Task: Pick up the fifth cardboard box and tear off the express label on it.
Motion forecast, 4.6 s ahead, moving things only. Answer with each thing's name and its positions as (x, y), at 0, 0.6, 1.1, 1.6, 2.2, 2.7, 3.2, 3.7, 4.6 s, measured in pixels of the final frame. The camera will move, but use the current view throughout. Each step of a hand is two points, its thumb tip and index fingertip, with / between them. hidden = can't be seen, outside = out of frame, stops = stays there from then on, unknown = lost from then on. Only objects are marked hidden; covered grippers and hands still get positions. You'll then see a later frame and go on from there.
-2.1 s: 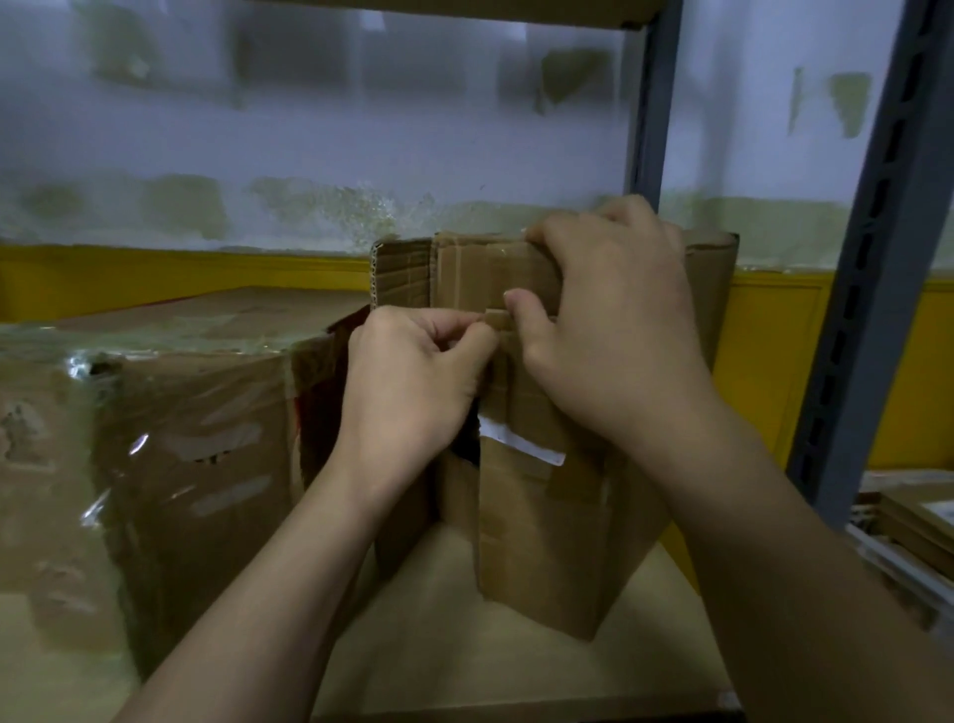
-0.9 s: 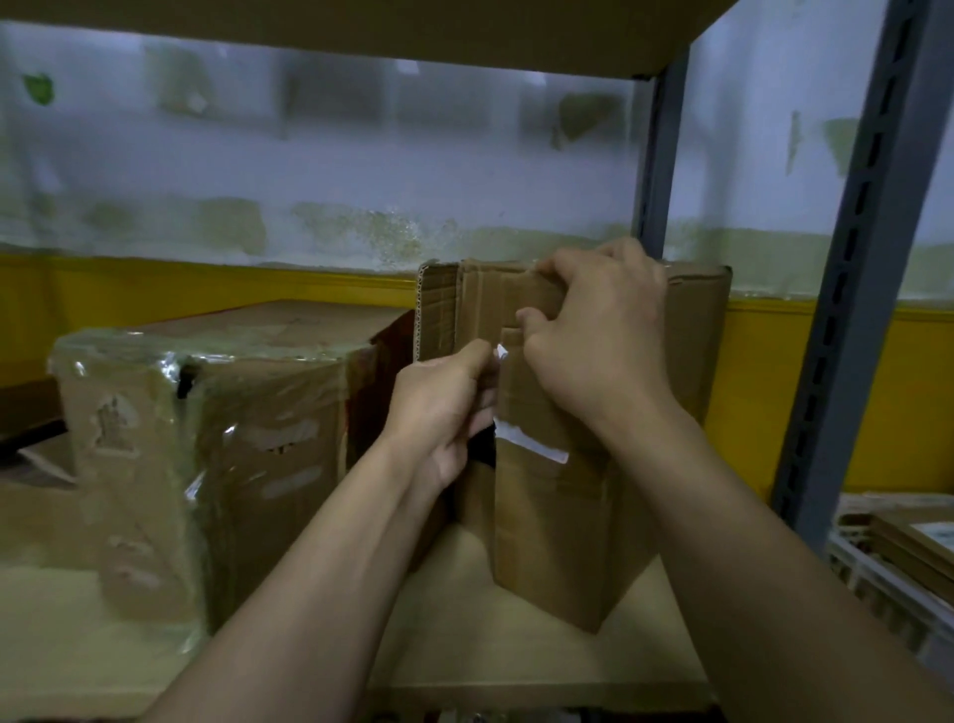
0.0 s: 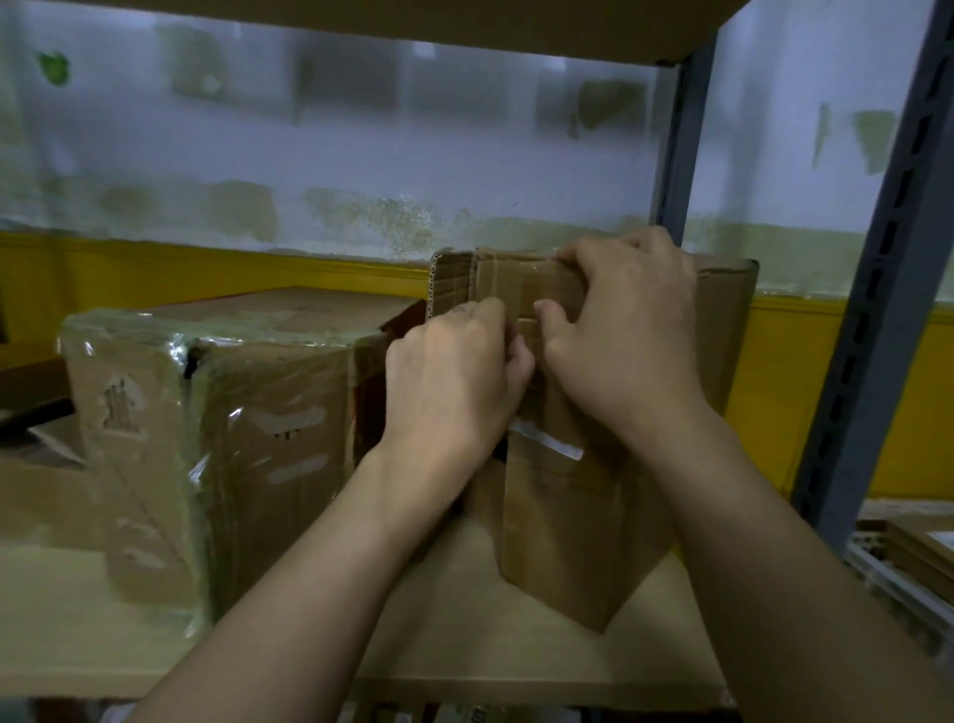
tall brown cardboard box with loose flaps: (586, 420) (587, 425) (580, 414) (573, 414) (573, 414) (573, 414) (579, 433) (626, 439) (597, 432)
left hand: (519, 335)/(499, 341) (498, 433)/(491, 446) (454, 502)/(471, 501) (319, 520)/(339, 558) (122, 391)/(79, 347) (188, 372)/(168, 289) (503, 516)/(503, 491) (532, 609)/(540, 690) (475, 468)/(453, 382)
right hand: (541, 284)/(555, 248) (540, 281)/(552, 245) (540, 443)/(510, 411) (433, 481)/(414, 521) (288, 483)/(273, 481) (404, 467)/(405, 439) (564, 461)/(702, 352) (720, 482)/(817, 363) (678, 461)/(782, 368)

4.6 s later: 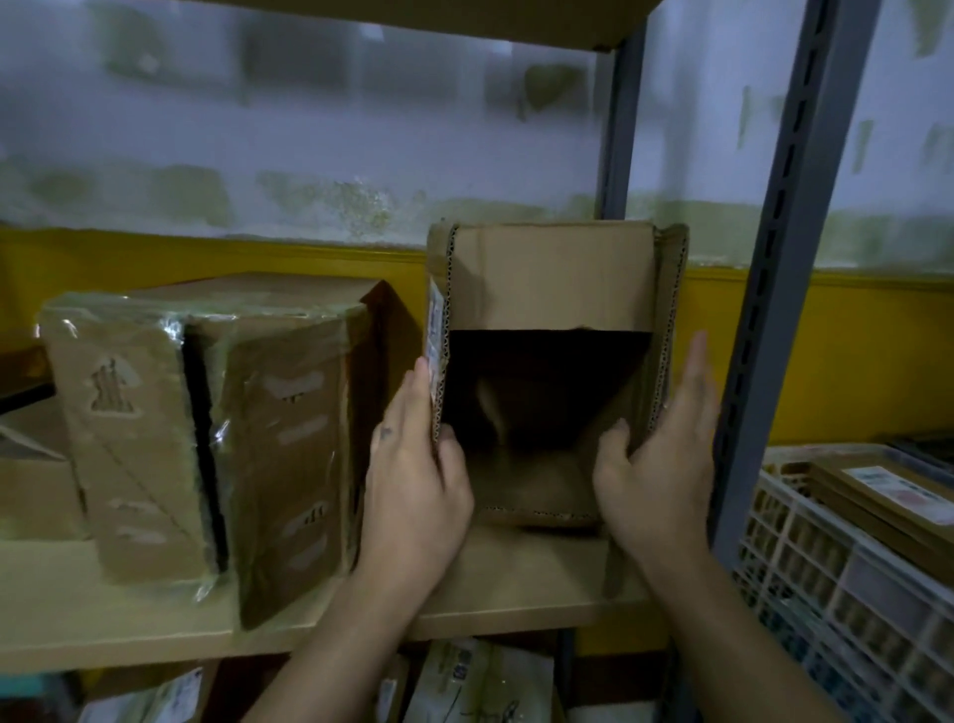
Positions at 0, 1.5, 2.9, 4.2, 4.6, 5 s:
tall brown cardboard box with loose flaps: (552, 388) (563, 383) (535, 367) (558, 364) (547, 368) (550, 377)
left hand: (441, 425)/(417, 347) (431, 382)/(413, 338) (537, 381)/(455, 311) (622, 234)/(546, 223) (579, 271)/(547, 216) (615, 257)/(559, 237)
right hand: (620, 406)/(701, 316) (664, 399)/(671, 347) (519, 425)/(625, 374) (521, 433)/(658, 355) (562, 381)/(638, 329) (565, 403)/(642, 346)

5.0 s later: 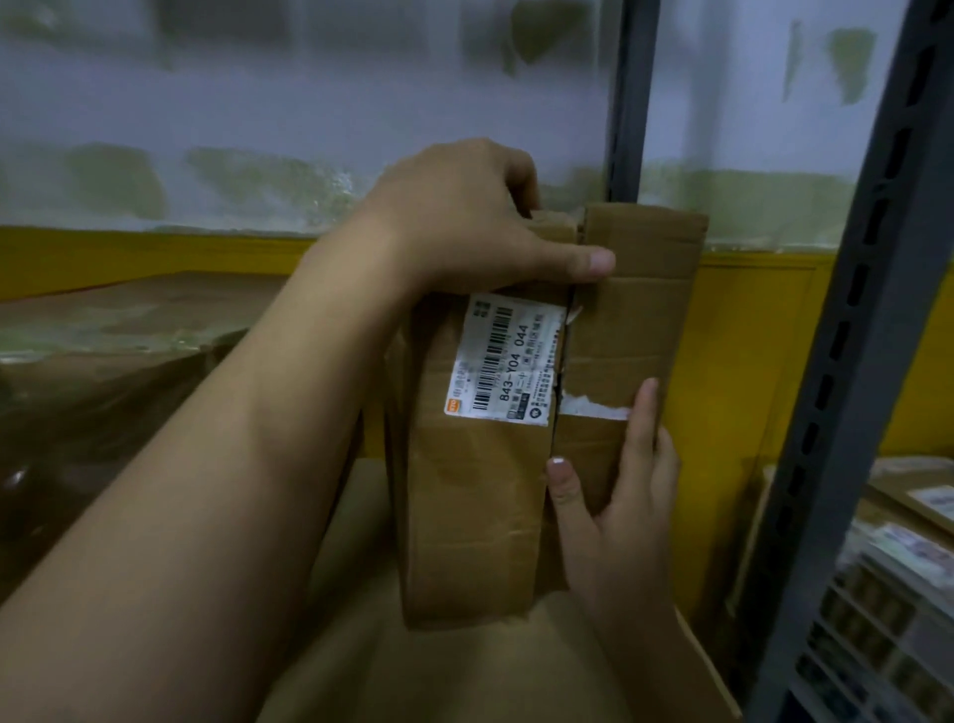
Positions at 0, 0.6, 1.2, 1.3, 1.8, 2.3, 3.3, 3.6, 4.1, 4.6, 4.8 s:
tall brown cardboard box with loose flaps: (537, 410) (502, 408) (498, 393) (496, 392) (476, 391) (471, 391) (470, 392) (456, 391) (453, 400) (454, 398) (445, 400)
white express label with barcode: (507, 359) (507, 359) (507, 359) (507, 359) (507, 359) (507, 359) (507, 359) (507, 359) (484, 380) (493, 370) (489, 372)
left hand: (621, 249)/(544, 220) (605, 253)/(524, 237) (439, 189)/(476, 219) (433, 186)/(475, 213) (412, 192)/(473, 208) (409, 190)/(473, 206) (414, 206)/(454, 262) (395, 192)/(426, 251) (404, 195)/(427, 273) (408, 200)/(435, 274) (409, 198)/(423, 269)
right hand: (552, 455)/(661, 373) (483, 280)/(633, 144) (466, 293)/(518, 220) (466, 292)/(518, 218) (457, 282)/(518, 220) (465, 267)/(507, 226) (465, 285)/(504, 238) (503, 334)/(500, 193) (464, 290)/(479, 294) (488, 292)/(491, 298) (469, 287)/(479, 294)

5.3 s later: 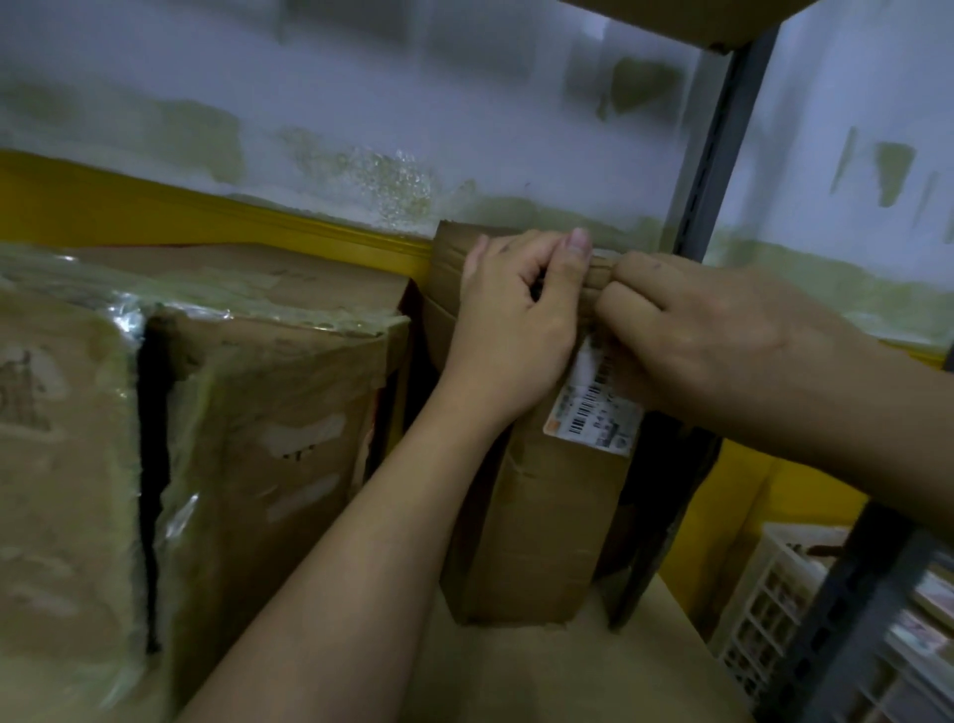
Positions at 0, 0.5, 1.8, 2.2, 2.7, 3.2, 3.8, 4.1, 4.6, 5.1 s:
tall brown cardboard box with loose flaps: (569, 420) (575, 423) (573, 427) (578, 427) (590, 431) (580, 427) (583, 428) (584, 430) (584, 427) (597, 433)
white express label with barcode: (596, 400) (597, 395) (594, 399) (603, 403) (615, 410) (616, 390) (606, 395) (618, 401) (631, 408) (649, 426)
left hand: (568, 223)/(562, 286) (571, 218)/(571, 286) (569, 220)/(581, 289) (576, 223)/(560, 295) (596, 226)/(580, 295) (579, 223)/(576, 293) (578, 226)/(569, 296) (583, 232)/(562, 300) (580, 236)/(556, 307) (601, 243)/(577, 315)
right hand: (616, 338)/(611, 316) (619, 322)/(615, 315) (621, 332)/(606, 300) (620, 324)/(626, 332) (643, 345)/(657, 355) (587, 376)/(590, 437) (611, 344)/(605, 396) (624, 364)/(628, 432) (628, 383)/(647, 452) (645, 432)/(650, 499)

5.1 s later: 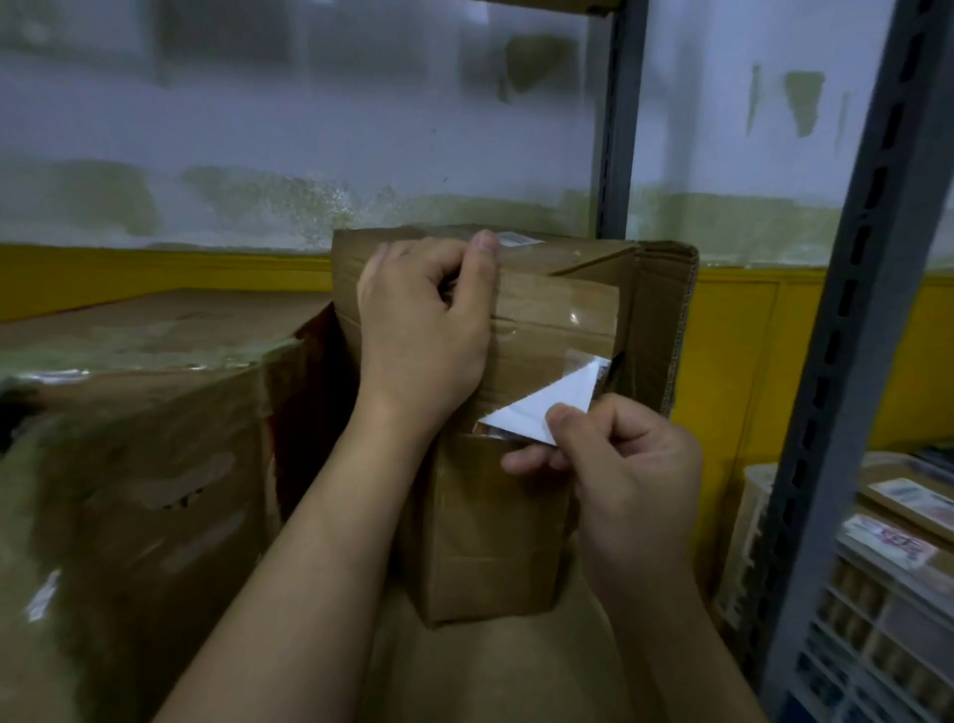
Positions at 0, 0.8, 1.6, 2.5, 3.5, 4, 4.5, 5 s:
tall brown cardboard box with loose flaps: (510, 417) (516, 423) (530, 430) (529, 437) (527, 435) (523, 434) (523, 436) (509, 423)
white express label with barcode: (549, 402) (554, 428) (575, 458) (594, 479) (575, 480) (580, 507) (600, 563) (670, 570)
left hand: (479, 230)/(465, 306) (481, 230)/(472, 307) (504, 236)/(499, 309) (481, 232)/(471, 302) (489, 232)/(477, 300) (487, 241)/(484, 292) (492, 243)/(490, 295) (453, 269)/(441, 224)
right hand: (552, 408)/(570, 473) (557, 442)/(572, 511) (583, 478)/(626, 537) (631, 492)/(659, 565) (555, 448)/(570, 512) (563, 482)/(582, 569) (594, 530)/(646, 666) (664, 538)/(638, 549)

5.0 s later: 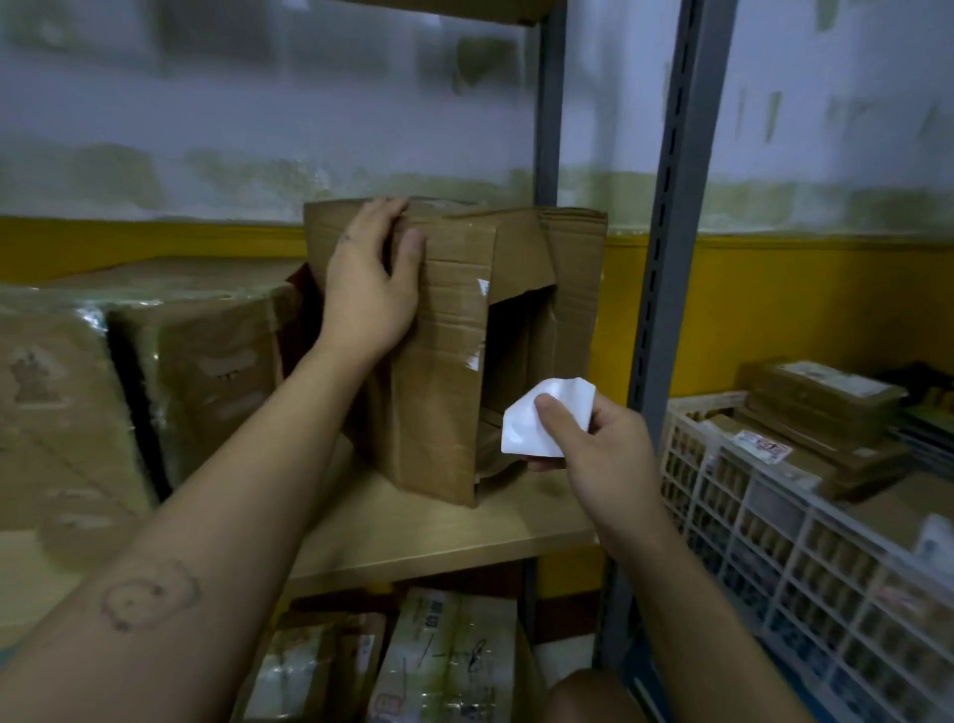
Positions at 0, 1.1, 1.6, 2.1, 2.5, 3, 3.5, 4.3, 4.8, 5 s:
white express label with barcode: (546, 417) (471, 402) (532, 424) (537, 443) (502, 432) (533, 449) (608, 493) outside hidden hidden
left hand: (411, 234)/(403, 202) (457, 407)/(447, 415) (490, 407)/(493, 401) (487, 393)/(520, 416) (491, 402)/(489, 385) (508, 420)/(524, 423) (587, 484)/(592, 471) outside outside outside
right hand: (543, 400)/(527, 407) (492, 422)/(478, 429) (559, 425)/(560, 405) (571, 422)/(565, 405) (547, 389)/(536, 363) (546, 445)/(532, 434) (639, 484)/(622, 473) outside outside outside

